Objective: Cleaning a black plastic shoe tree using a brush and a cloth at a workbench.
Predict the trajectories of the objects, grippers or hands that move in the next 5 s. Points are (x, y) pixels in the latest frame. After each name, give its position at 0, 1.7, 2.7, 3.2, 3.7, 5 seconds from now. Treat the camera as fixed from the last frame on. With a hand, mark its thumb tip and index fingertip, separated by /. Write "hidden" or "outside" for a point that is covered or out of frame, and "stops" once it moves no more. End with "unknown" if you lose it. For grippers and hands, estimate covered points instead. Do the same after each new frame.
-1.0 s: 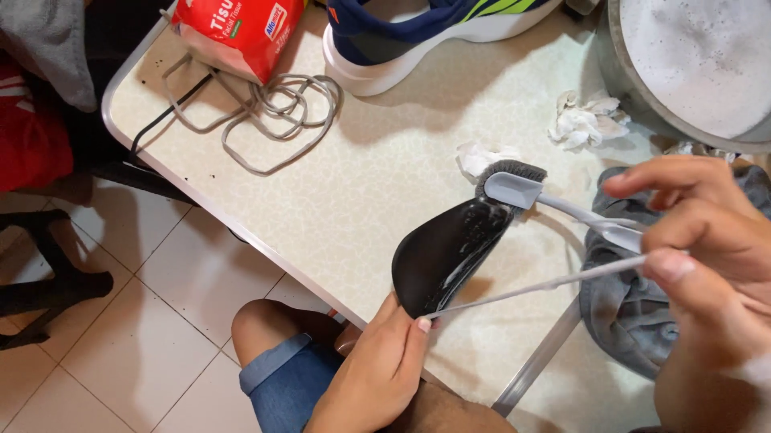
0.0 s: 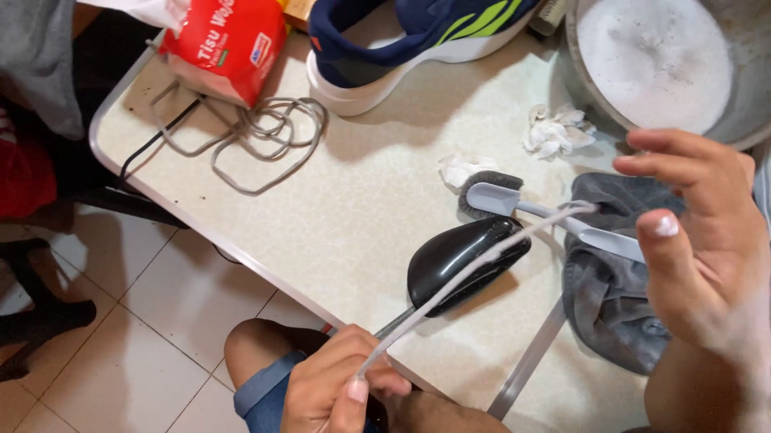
light grey flat shoelace: (464, 274) (451, 305) (539, 353) (448, 366) (344, 380) (382, 393)
dark grey cloth: (614, 283) (544, 315) (618, 306) (677, 247) (633, 270) (633, 270)
grey scrub brush: (518, 204) (500, 206) (511, 196) (570, 166) stops
left hand: (359, 374)/(404, 389) (488, 381)/(477, 385) unknown
right hand: (648, 213)/(620, 183) outside/(527, 426) (684, 291)/(673, 279) outside (757, 298)/(762, 282) (432, 420)/(432, 404)

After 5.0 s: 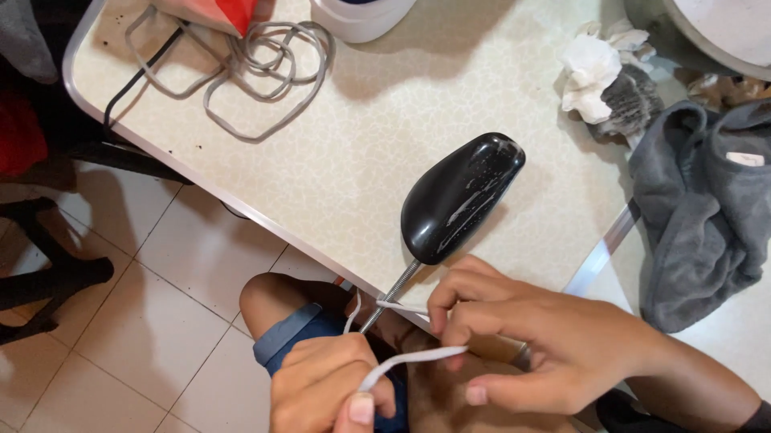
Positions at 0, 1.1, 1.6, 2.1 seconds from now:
light grey flat shoelace: (410, 357) (482, 213) (438, 231) (449, 218)
left hand: (362, 386)/(385, 412) (277, 310)/(297, 288) (248, 333)/(266, 306) (244, 336)/(257, 315)

